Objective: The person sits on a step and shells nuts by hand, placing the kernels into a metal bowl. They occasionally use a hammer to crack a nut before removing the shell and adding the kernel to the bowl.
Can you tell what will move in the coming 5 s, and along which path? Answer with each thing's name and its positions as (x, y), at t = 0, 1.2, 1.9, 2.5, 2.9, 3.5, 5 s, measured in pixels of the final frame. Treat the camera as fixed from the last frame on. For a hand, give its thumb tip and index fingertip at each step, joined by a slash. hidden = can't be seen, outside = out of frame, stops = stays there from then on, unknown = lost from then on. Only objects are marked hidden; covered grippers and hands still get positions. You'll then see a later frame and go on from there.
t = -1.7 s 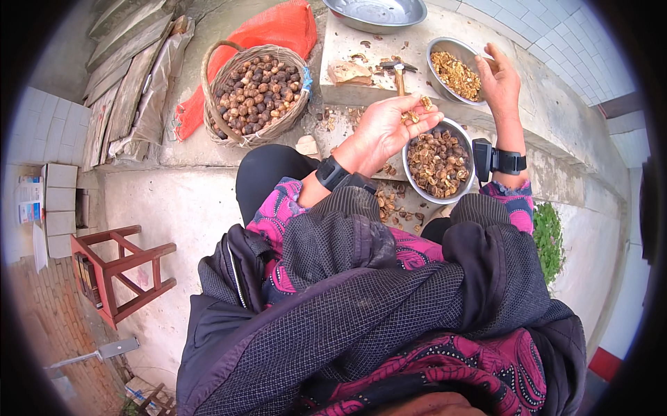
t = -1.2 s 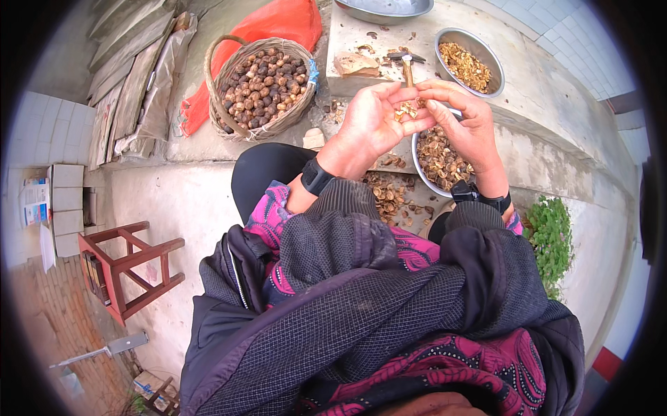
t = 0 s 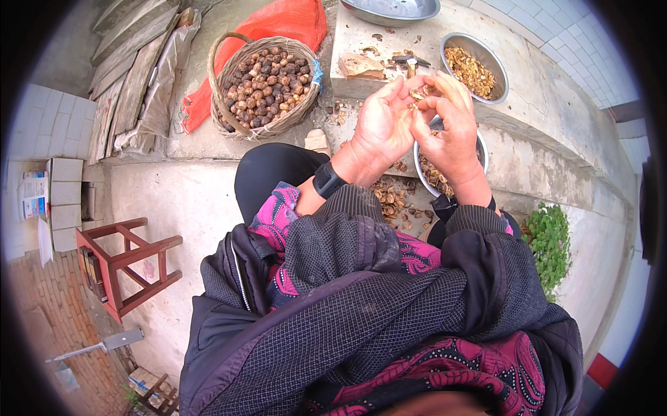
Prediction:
left hand: (393, 76)/(427, 76) (410, 79)/(429, 68) (413, 83)/(427, 77) (411, 82)/(426, 76) (413, 84)/(428, 77) (421, 86)/(432, 78) (277, 48)/(299, 43)
right hand: (419, 113)/(425, 104) (427, 102)/(429, 89) (430, 100)/(430, 84) (428, 101)/(429, 86) (427, 102)/(430, 91) (433, 97)/(430, 97) (438, 108)/(435, 120)

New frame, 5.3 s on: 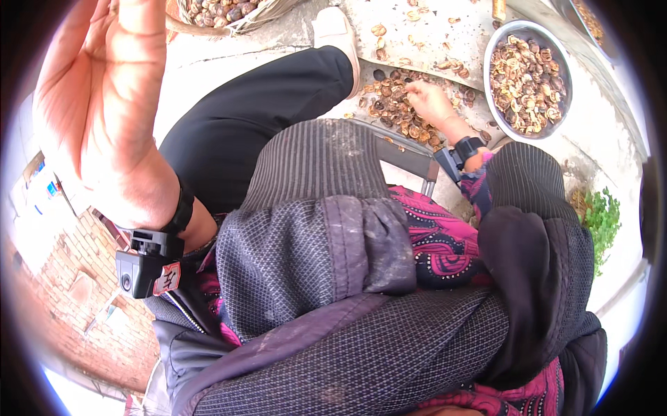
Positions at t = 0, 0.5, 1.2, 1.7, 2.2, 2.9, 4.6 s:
right hand: (408, 93)/(406, 88) (386, 102)/(380, 95) (376, 85)/(379, 84) (390, 66)/(389, 66) outside (517, 11)/outside unknown

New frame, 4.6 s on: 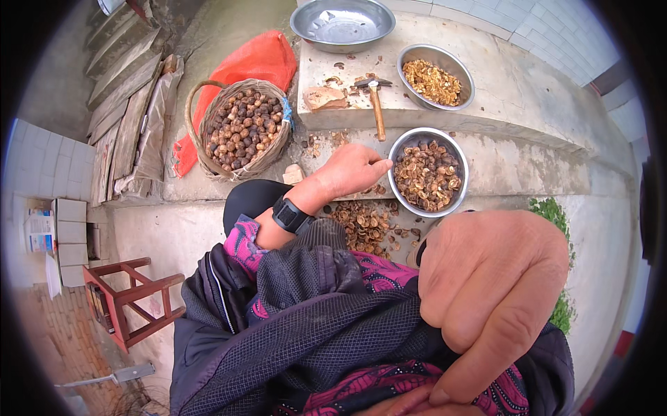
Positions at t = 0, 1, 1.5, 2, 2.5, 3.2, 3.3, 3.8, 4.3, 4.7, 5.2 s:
cracked walnut: hidden hidden (412, 145) (388, 111) (369, 108) (361, 108) (362, 103) (347, 104) (349, 102) (344, 99) (348, 106)
walnut kernel piece: hidden hidden hidden hidden hidden hidden hidden (353, 120) (347, 120) (375, 102) hidden
left hand: (391, 165)/(376, 167) (400, 151)/(390, 152) (399, 136)/(393, 131) (382, 99)/(396, 109) (355, 90)/(372, 100) (351, 89)/(362, 94) (351, 92)/(360, 93) (337, 92)/(357, 89) stops
right hand: (463, 386)/(449, 380) (408, 168)/(408, 155) (415, 140)/(414, 142) (388, 118)/(390, 114) (380, 113)/(375, 100) (361, 118)/(358, 101) (364, 113)/(363, 97) (369, 121)/(365, 111) (357, 121)/(354, 108) (384, 106)/(383, 97) (353, 112)/(354, 100)

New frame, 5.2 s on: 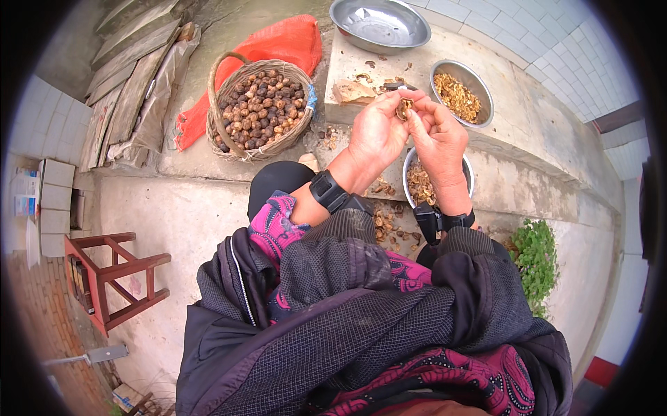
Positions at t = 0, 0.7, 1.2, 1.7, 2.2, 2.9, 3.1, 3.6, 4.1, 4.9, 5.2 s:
right hand: (410, 115)/(414, 104) (409, 114)/(412, 100) (407, 115)/(408, 103) (407, 119)/(411, 115) (411, 117)/(412, 102) (423, 115)/(419, 113) (418, 118)/(417, 111) (405, 118)/(406, 107) (419, 106)/(419, 110) (405, 97)/(398, 94) (406, 94)/(398, 88)

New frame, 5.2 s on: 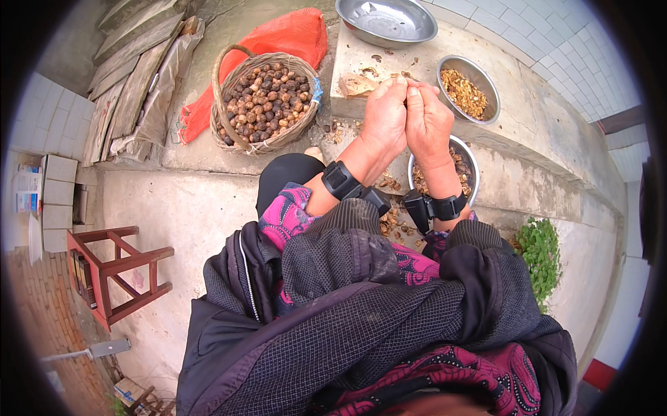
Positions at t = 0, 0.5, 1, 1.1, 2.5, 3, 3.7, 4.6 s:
left hand: (397, 76)/(423, 83) (390, 80)/(416, 86) (388, 76)/(407, 84) (389, 75)/(407, 82) (396, 75)/(418, 83) (403, 80)/(426, 88) (411, 87)/(430, 92) (437, 168)/(428, 167)
right hand: (414, 88)/(406, 82) (404, 95)/(403, 92) (398, 100)/(401, 98) (401, 99)/(402, 94) (415, 109)/(414, 92) (420, 107)/(417, 94) (453, 96)/(447, 93) (441, 183)/(441, 182)

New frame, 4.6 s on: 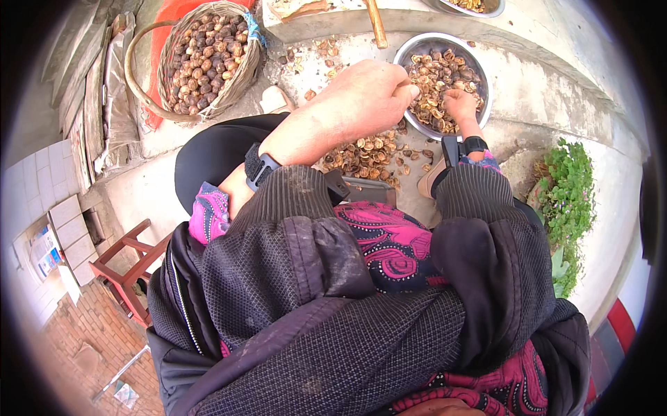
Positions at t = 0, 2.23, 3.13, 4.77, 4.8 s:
cracked walnut half: hidden (426, 36) (404, 40) (393, 42) (395, 44)
left hand: (411, 91)/(401, 89) (374, 17)/(395, 35) (382, 19)/(420, 17) (366, 22)/(397, 31) (372, 25)/(400, 40)
right hand: (444, 94)/(444, 92) (425, 44)/(422, 24) (442, 51)/(431, 15) (390, 58)/(395, 36) (390, 57)/(397, 36)

